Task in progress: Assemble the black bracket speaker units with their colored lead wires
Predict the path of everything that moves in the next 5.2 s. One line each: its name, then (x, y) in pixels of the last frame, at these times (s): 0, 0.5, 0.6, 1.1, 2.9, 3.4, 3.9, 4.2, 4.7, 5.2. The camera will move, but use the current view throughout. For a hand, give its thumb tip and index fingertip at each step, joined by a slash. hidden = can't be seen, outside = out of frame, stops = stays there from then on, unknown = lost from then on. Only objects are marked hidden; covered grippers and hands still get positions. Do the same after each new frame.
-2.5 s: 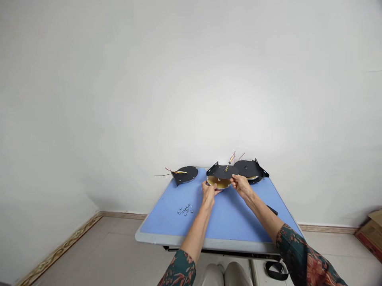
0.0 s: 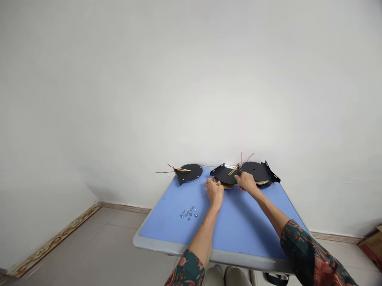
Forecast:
black bracket plate with center hole: (226, 174) (225, 173) (225, 173) (230, 165) (244, 164) (230, 184) (231, 183) (226, 176) (226, 173) (226, 173)
right hand: (234, 177)/(240, 176) (229, 177)/(238, 178) (229, 176)/(238, 178) (238, 170)/(243, 174) (254, 170)/(263, 173) (237, 187)/(245, 188) (238, 188)/(247, 185) (231, 184)/(236, 181) (233, 181)/(234, 180) (210, 190)/(209, 188)

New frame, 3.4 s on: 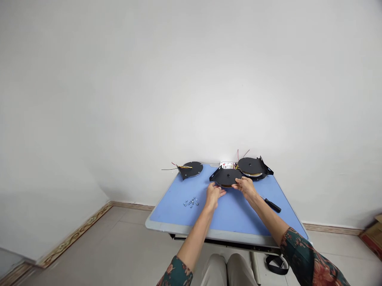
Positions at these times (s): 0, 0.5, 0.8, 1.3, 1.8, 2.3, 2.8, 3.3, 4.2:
black bracket plate with center hole: (227, 176) (228, 176) (224, 171) (224, 168) stops
black bracket unit with screws and colored wires: (190, 169) (190, 169) (190, 169) (190, 169) (191, 169) (177, 164) (227, 185) (234, 196) (233, 198)
black-handled screwdriver: (270, 203) (270, 203) (270, 203) (270, 203) (270, 203) (270, 203) (267, 204) (274, 195) (246, 200)
left hand: (221, 187)/(215, 181) (223, 186)/(217, 179) (221, 178)/(216, 173) (215, 173)/(210, 170) (185, 175)/(186, 175) (160, 171)/(164, 172) (208, 188)/(213, 190) (217, 196)/(222, 200) (218, 199)/(221, 194)
right hand: (233, 179)/(240, 180) (235, 180)/(243, 177) (228, 177)/(233, 175) (230, 175)/(232, 174) (210, 182)/(209, 181) (239, 189)/(236, 188) (269, 207)/(269, 204) (275, 189)/(273, 191) (241, 198)/(244, 200)

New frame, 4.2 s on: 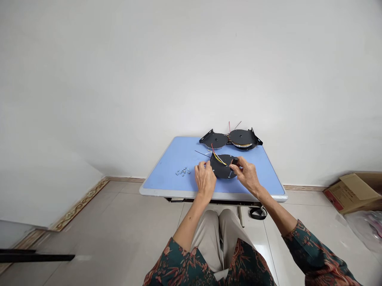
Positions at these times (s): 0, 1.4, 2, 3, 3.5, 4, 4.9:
black-handled screwdriver: (234, 165) (232, 162) (232, 161) (233, 162) (228, 163) (227, 162) (260, 165)
left hand: (209, 168)/(212, 163) (231, 174)/(231, 178) (233, 175)/(228, 177) (229, 173)/(232, 177) (229, 175)/(231, 177) (231, 174)/(233, 169) (234, 171)/(230, 173)
right hand: (230, 165)/(233, 166) (230, 161)/(226, 158) (231, 159)/(229, 157) (235, 160)/(228, 156) (228, 160)/(225, 157) (224, 164)/(223, 158) (263, 161)/(267, 158)

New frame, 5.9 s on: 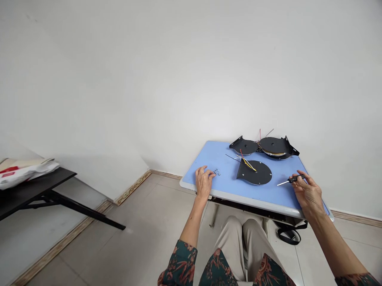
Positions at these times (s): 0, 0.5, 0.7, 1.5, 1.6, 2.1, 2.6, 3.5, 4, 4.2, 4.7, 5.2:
black-handled screwdriver: (290, 180) (293, 179) (295, 180) (285, 179) (279, 178) (270, 179) (264, 176) stops
left hand: (213, 174)/(213, 175) (259, 189)/(262, 181) (267, 186)/(267, 176) (254, 192)/(258, 184) (257, 192)/(261, 184) (258, 192)/(262, 190) (260, 191)/(261, 190) (262, 186)/(262, 188) (261, 188)/(260, 190) stops
right hand: (295, 176)/(298, 172) (300, 174)/(302, 171) (301, 176)/(302, 172) (289, 176)/(289, 169) (281, 177)/(279, 170) (270, 178)/(264, 173) (262, 177)/(257, 171) (258, 174)/(258, 166) (260, 174)/(257, 169) (262, 177)/(252, 171) (266, 175)/(257, 166) (264, 174)/(257, 162)

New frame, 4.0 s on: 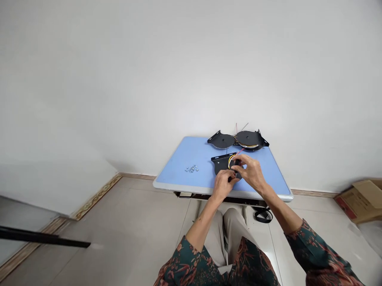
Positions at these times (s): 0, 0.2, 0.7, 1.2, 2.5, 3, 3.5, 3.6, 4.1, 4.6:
black-handled screwdriver: (236, 165) (236, 166) (238, 165) (238, 165) (239, 163) (263, 170) (261, 171) (260, 171) (256, 160) (251, 156)
left hand: (237, 179)/(236, 180) (235, 179)/(237, 180) (235, 180)/(237, 181) (236, 179)/(236, 179) (236, 180)/(236, 180) (230, 170)/(228, 171) (192, 166)/(193, 168) (190, 165)/(192, 166) (239, 171)/(245, 164) (236, 169)/(244, 166)
right hand: (235, 165)/(232, 161) (236, 168)/(227, 163) (240, 166)/(231, 158) (238, 165)/(232, 155) (241, 163)/(237, 156) (266, 166)/(269, 162) (264, 167)/(267, 162) (264, 167)/(267, 162) (259, 156)/(262, 150) (251, 154)/(249, 148)

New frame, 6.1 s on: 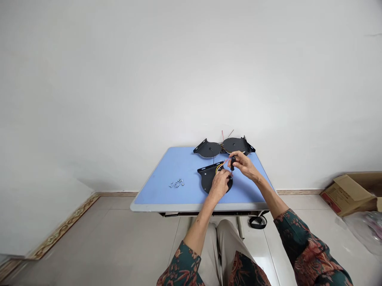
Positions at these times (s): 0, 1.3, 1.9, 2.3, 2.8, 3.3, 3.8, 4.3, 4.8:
black-handled screwdriver: (233, 164) (232, 166) (232, 167) (234, 165) (235, 164) (247, 162) (245, 165) (244, 165) (248, 165)
left hand: (227, 180)/(233, 177) (232, 176)/(232, 177) (232, 176)/(233, 175) (233, 176)/(233, 176) (234, 177)/(233, 177) (235, 175)/(234, 176) (184, 178)/(185, 179) (201, 172)/(202, 172) (219, 172)/(220, 168)
right hand: (232, 163)/(230, 158) (233, 164)/(227, 161) (235, 165)/(227, 161) (231, 165)/(229, 159) (232, 164)/(231, 158) (252, 157)/(252, 154) (249, 159)/(248, 156) (248, 160)/(246, 156) (253, 161)/(250, 155)

